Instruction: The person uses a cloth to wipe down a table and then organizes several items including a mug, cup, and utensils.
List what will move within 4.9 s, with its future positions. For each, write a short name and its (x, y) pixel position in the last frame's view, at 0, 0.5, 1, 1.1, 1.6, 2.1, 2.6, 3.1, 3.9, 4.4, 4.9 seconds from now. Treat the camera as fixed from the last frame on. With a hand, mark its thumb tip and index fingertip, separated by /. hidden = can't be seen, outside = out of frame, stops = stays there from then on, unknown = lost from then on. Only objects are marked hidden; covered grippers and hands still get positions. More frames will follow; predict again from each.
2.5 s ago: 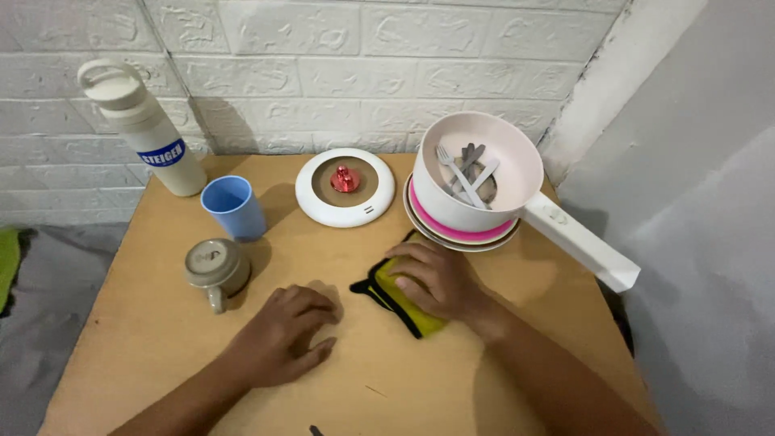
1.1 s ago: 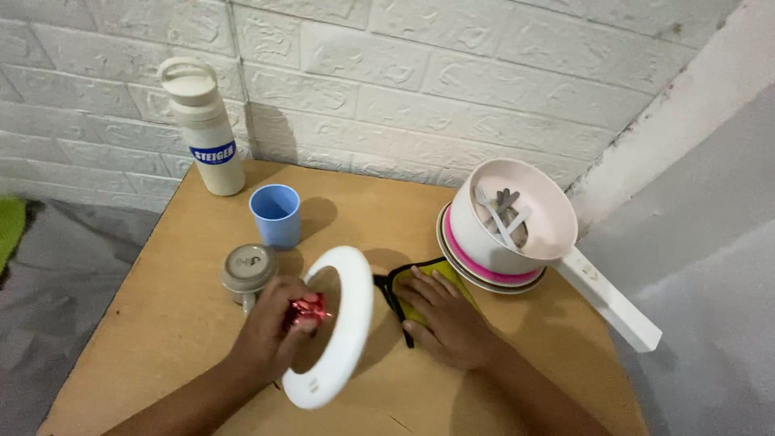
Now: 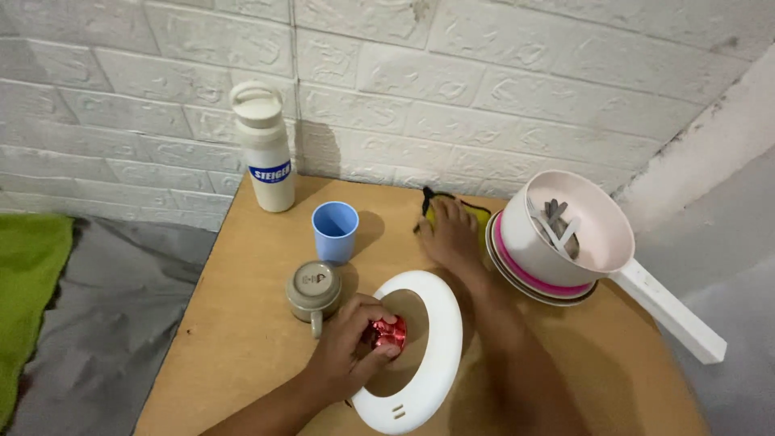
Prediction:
white-rimmed glass pot lid with red knob: (404, 349) (396, 338) (303, 286) (285, 275) (229, 256) (228, 254) (242, 253) (244, 250) (260, 255) stops
yellow cloth with black trim: (452, 218) (438, 248) (440, 230) (440, 230) (440, 230) (440, 230) (440, 230) (440, 230) (412, 242) (318, 207) (429, 334)
gray-beige ceramic mug: (315, 291) (315, 291) (315, 291) (316, 299) (341, 304) (375, 260) (349, 288) (316, 319) stops
left hand: (394, 348)/(389, 319) (383, 333)/(379, 311) (283, 277)/(292, 262) (264, 249)/(269, 254) (209, 234)/(220, 255) (216, 232)/(222, 253) (215, 230)/(224, 248) (230, 232)/(238, 248) (249, 236)/(258, 249) (244, 234)/(256, 248) (249, 237)/(252, 254)
right hand: (418, 224)/(432, 199) (413, 258)/(423, 229) (357, 298)/(357, 265) (323, 340)/(316, 300) (349, 329)/(333, 294) (389, 263)/(378, 233) (360, 307)/(345, 259) (374, 255)/(380, 213) (402, 242)/(414, 223) (343, 249)/(327, 204) (425, 335)/(426, 310)

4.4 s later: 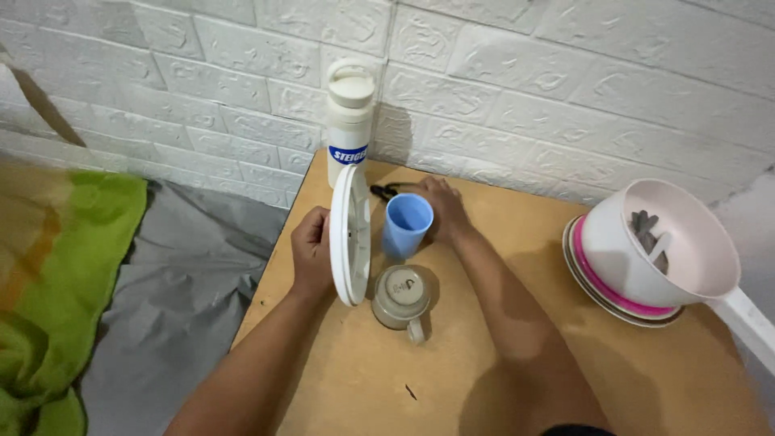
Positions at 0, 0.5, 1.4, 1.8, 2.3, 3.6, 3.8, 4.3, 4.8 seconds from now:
white-rimmed glass pot lid with red knob: (350, 235) (346, 237) (343, 237) (339, 242) (332, 231) (338, 235) (342, 232) stops
yellow cloth with black trim: (406, 195) (526, 343) (412, 192) (513, 340) (541, 283) (550, 329) (517, 251) (423, 183) (521, 335)
right hand: (413, 239)/(402, 191) (504, 340)/(505, 314) (392, 196)/(396, 183) (475, 335)/(482, 317) (515, 277)/(526, 265) (531, 325)/(540, 313) (499, 245)/(509, 237) (406, 183)/(414, 171) (493, 336)/(501, 312)

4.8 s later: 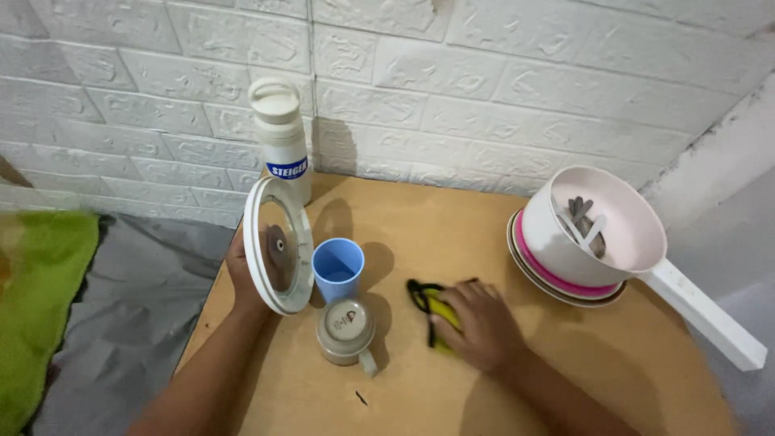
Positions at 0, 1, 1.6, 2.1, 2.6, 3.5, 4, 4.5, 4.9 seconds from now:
white-rimmed glass pot lid with red knob: (279, 245) (279, 238) (240, 233) (452, 298) (470, 268) stops
yellow cloth with black trim: (442, 314) (359, 231) (478, 332) (499, 337) (488, 342) (494, 338) (495, 334) stops
gray-beige ceramic mug: (346, 331) (346, 331) (346, 331) (346, 331) (346, 331) (346, 331) (346, 331) (337, 303) (341, 296)
blue plastic cup: (338, 269) (338, 269) (338, 269) (338, 269) (338, 269) (348, 253) (355, 233) stops
left hand: (266, 225)/(272, 243) (267, 225)/(272, 229) (211, 225)/(222, 232) (476, 308)/(462, 293) (487, 265)/(476, 246) (364, 293)/(348, 243) (382, 315)/(363, 245) (355, 330)/(358, 292) (347, 312)/(338, 267)
right hand: (433, 320)/(440, 297) (368, 236)/(357, 216) (476, 343)/(482, 318) (494, 348)/(485, 317) (495, 350)/(488, 317) (495, 345)/(490, 316) (488, 339)/(484, 304) stops

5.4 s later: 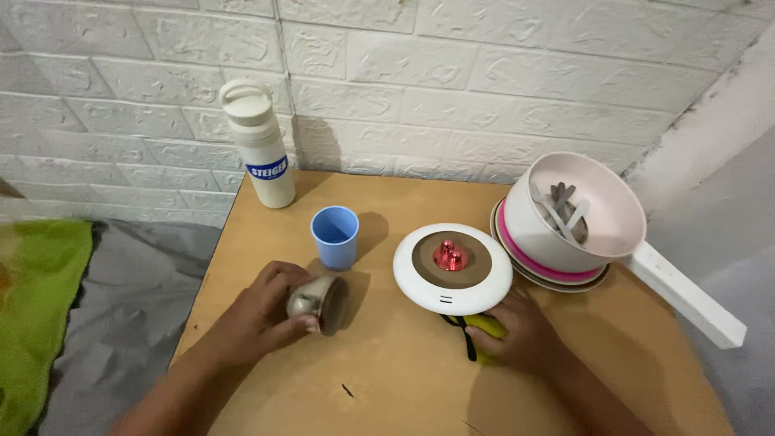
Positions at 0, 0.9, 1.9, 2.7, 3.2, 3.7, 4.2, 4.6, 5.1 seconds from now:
white-rimmed glass pot lid with red knob: (452, 266) (452, 266) (438, 248) stops
yellow cloth with black trim: (484, 331) (487, 335) (499, 331) (494, 324) (524, 317) (524, 317) (524, 317) (524, 317) (532, 332)
white plastic fork: (551, 212) (551, 212) (551, 212) (551, 212) (551, 212) (548, 197) (507, 213) (384, 300) (381, 305)
left hand: (316, 324)/(312, 281) (303, 321)/(304, 298) (461, 342)/(451, 294) (445, 328)/(440, 302) (442, 329)/(450, 304) (448, 337)/(463, 316) (464, 391)/(477, 362) (439, 428)/(479, 393) (451, 321)/(457, 297)
right hand: (470, 333)/(466, 301) (471, 333)/(467, 301) (488, 314)/(494, 313) (504, 319)/(506, 315) (579, 185)/(579, 178) (548, 214)/(556, 200) (524, 243)/(517, 221) (401, 318)/(396, 301) (500, 316)/(502, 312)

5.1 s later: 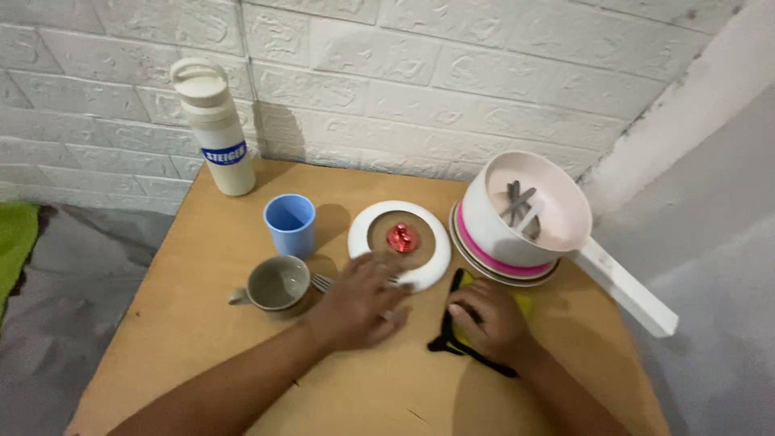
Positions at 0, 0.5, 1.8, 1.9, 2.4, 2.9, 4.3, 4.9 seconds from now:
white-rimmed glass pot lid with red knob: (400, 245) (400, 242) (329, 370) (323, 369) (334, 361) (325, 340) (318, 337) (400, 239)
yellow cloth with black trim: (478, 323) (493, 323) (395, 242) (387, 225) (400, 225) (392, 246) (458, 315) (469, 313)
left hand: (403, 313)/(410, 289) (428, 286)/(413, 228) (253, 417)/(323, 338) (282, 428)/(320, 336) outside/(328, 357) (327, 429)/(314, 329) (307, 414)/(295, 325) (414, 282)/(399, 217)
right hand: (452, 309)/(454, 305) (443, 322)/(450, 313) (380, 244)/(382, 219) (368, 225)/(372, 202) (389, 230)/(389, 205) (374, 247)/(375, 224) (428, 324)/(423, 289) (429, 328)/(425, 294)

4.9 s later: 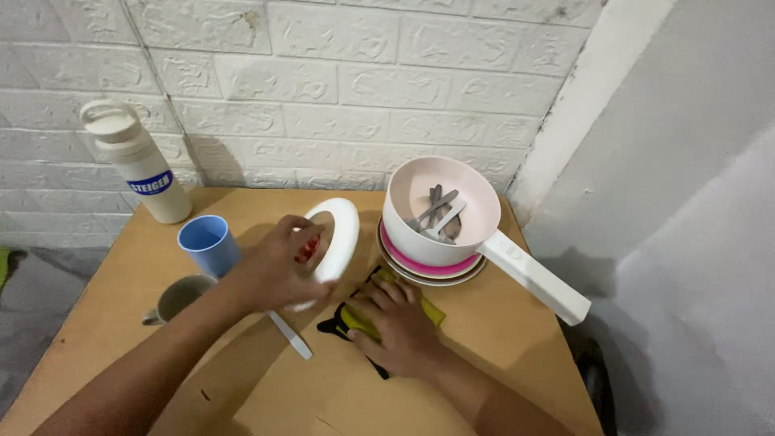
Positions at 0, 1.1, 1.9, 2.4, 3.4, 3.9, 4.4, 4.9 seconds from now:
white-rimmed glass pot lid with red knob: (322, 251) (330, 228) stops
yellow cloth with black trim: (379, 317) (379, 315) (273, 285) (274, 301) (251, 295) (258, 261) (303, 351) (324, 346)
white plastic fork: (283, 328) (256, 348) (193, 399) (197, 389) (189, 388) (190, 386) (186, 354) (195, 318)
left hand: (328, 292)/(318, 229) (274, 383)/(287, 364) (246, 430)/(251, 421) (249, 425)/(261, 414) (248, 413)/(255, 407) (248, 412)/(252, 407) (249, 374)/(251, 353) (264, 371)/(259, 330)
right hand: (353, 336)/(351, 303) (353, 333)/(347, 298) (237, 297)/(248, 290) (263, 299)/(254, 282) (220, 302)/(228, 291) (230, 258)/(240, 250) (284, 361)/(270, 337) (327, 339)/(321, 332)

